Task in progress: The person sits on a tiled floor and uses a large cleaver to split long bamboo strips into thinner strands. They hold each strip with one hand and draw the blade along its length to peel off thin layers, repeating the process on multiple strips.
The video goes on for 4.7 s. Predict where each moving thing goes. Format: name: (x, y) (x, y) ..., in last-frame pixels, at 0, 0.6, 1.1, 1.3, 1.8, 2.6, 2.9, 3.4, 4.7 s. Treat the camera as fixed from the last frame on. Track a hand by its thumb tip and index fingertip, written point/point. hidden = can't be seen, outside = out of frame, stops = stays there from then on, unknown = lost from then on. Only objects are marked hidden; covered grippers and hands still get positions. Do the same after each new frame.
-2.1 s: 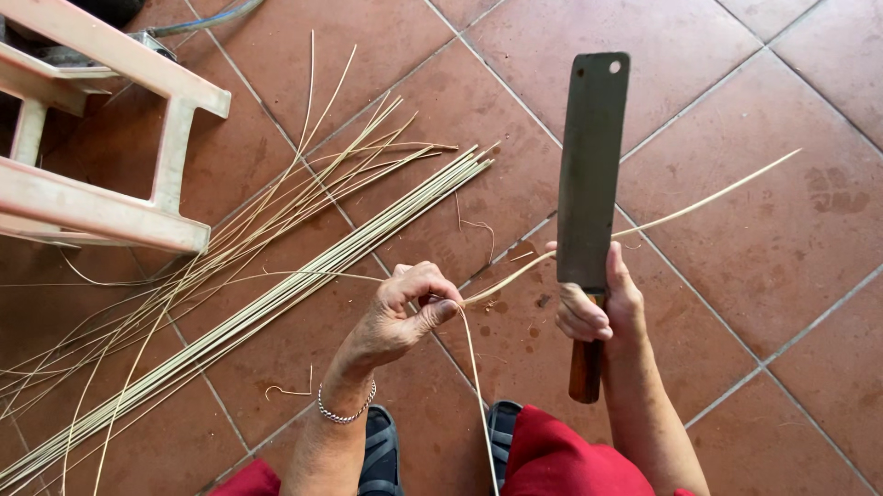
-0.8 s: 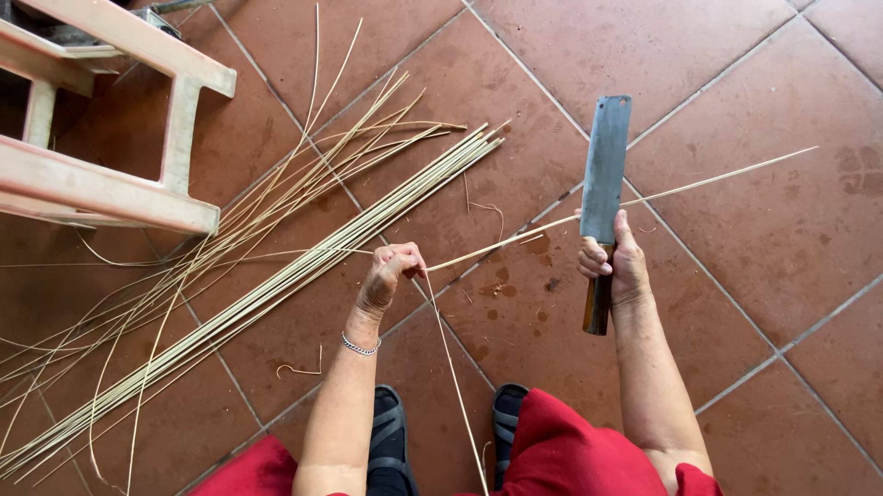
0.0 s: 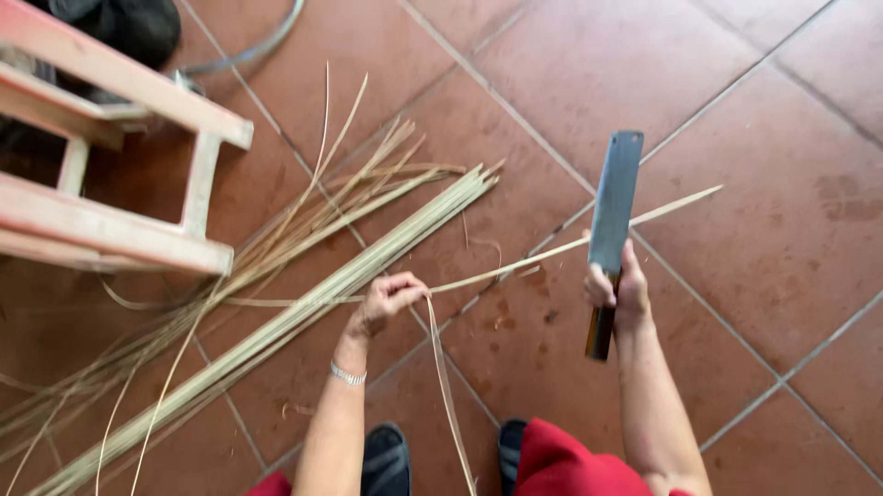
cleaver: (610, 240) (541, 262) (539, 278) (519, 284) (525, 283) (526, 281) (536, 275) (520, 277) (445, 270)
long bamboo strip: (433, 291) (493, 277) (496, 297) (500, 303) (497, 304) (503, 311) (495, 311) (498, 313) (523, 295)
left hand: (419, 289)/(426, 294) (487, 282)/(489, 278) (490, 301)/(490, 299) (496, 305)/(495, 303) (492, 311)/(493, 308) (499, 315)/(498, 314) (490, 313)/(487, 311) (495, 318)/(489, 320) (520, 303)/(518, 287)
right hand: (635, 240)/(583, 237) (574, 277)/(512, 275) (568, 299)/(507, 292) (555, 309)/(501, 301) (558, 318)/(502, 303) (557, 315)/(507, 316) (567, 309)/(510, 312) (556, 309)/(498, 323) (497, 313)/(480, 346)

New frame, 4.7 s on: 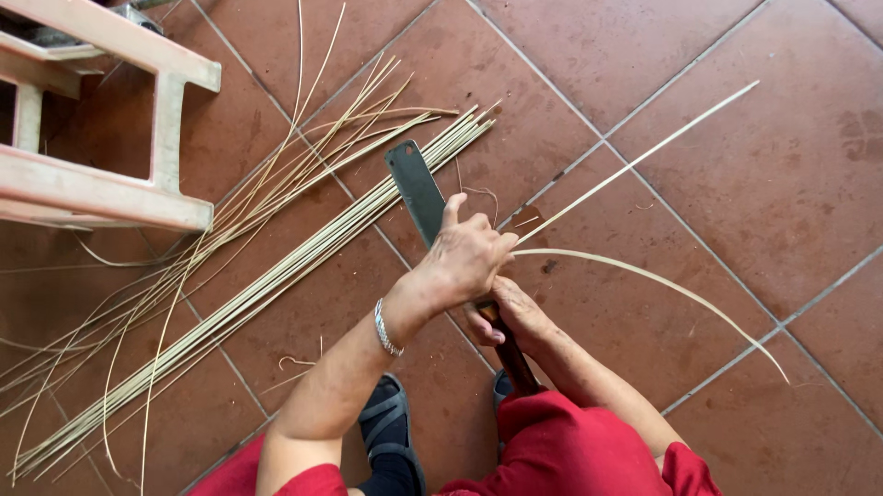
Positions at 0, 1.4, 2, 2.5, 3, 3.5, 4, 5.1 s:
cleaver: (433, 225) (469, 280) (479, 242) (461, 235) (426, 209) (391, 228) (387, 207) (417, 232)
long bamboo strip: (516, 249) (133, 225) hidden hidden hidden hidden hidden hidden
bundle of straight bamboo strips: (276, 278) (276, 278) (276, 278) (276, 278) (276, 278) (280, 311) (274, 337) (232, 395)
loose bunch of thin bamboo strands: (221, 234) (221, 234) (221, 234) (221, 234) (222, 250) (213, 259) stops
left hand: (513, 258)/(511, 241) (213, 187)/(216, 189) (247, 254)/(219, 216) (295, 221)/(269, 188) (300, 190)/(299, 181) (346, 273)/(332, 257) (346, 280)/(345, 270) (302, 308)/(300, 306)
right hand: (488, 269)/(471, 302) (485, 279)/(473, 296) (479, 242)/(477, 228) (457, 233)/(465, 221) (425, 214)/(431, 198) (397, 236)/(402, 219) (402, 220)/(403, 207) (429, 261)/(434, 222)

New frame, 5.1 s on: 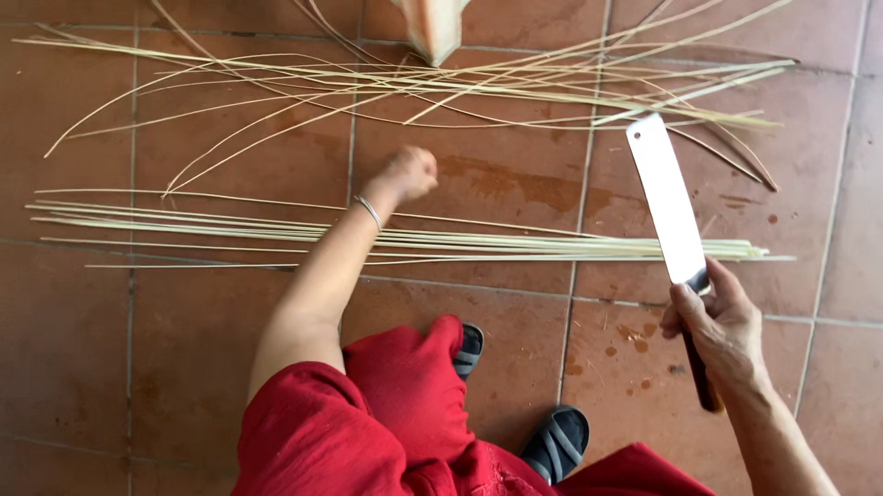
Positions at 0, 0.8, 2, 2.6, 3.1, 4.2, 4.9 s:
cleaver: (680, 252) (737, 261) (701, 269) (699, 264) (800, 266) (674, 258) (708, 299)
long bamboo strip: hidden (388, 134) (635, 261) (625, 253) (531, 257) (423, 230) (353, 231)
left hand: (428, 180)/(427, 176) (493, 152)/(489, 155) (616, 259)/(615, 264) (607, 255)/(613, 258) (596, 248)/(595, 254) (615, 235)/(624, 233) (628, 213)/(642, 209)
right hand: (679, 288)/(695, 256) (749, 297)/(747, 267) (721, 295)/(708, 259) (726, 297)/(717, 258) (810, 299)/(795, 258) (706, 284)/(690, 248) (727, 294)/(696, 252)

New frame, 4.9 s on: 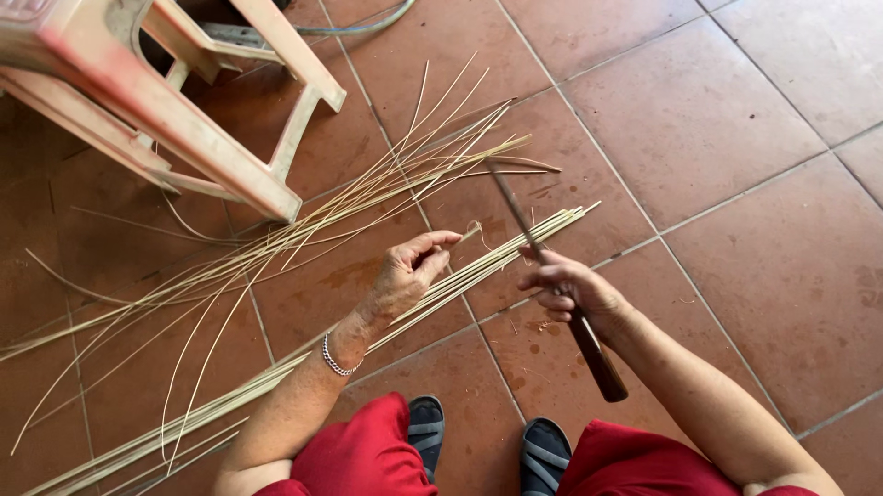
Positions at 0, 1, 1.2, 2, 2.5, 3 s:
cleaver: (549, 276) (503, 260) (499, 254) (487, 248) stops
long bamboo strip: (248, 386) (226, 357) (224, 354) (222, 349) (221, 343) (233, 339)
left hand: (447, 255)/(457, 247) (459, 271)/(462, 270) (458, 276)/(465, 272) (455, 281)/(462, 281) (457, 284)/(465, 282) (467, 287)/(472, 284)
right hand: (548, 266)/(525, 250) (532, 250)/(495, 294) (529, 249)/(516, 292) (535, 262)/(480, 300) (535, 268)/(472, 285) (529, 271)/(480, 289)

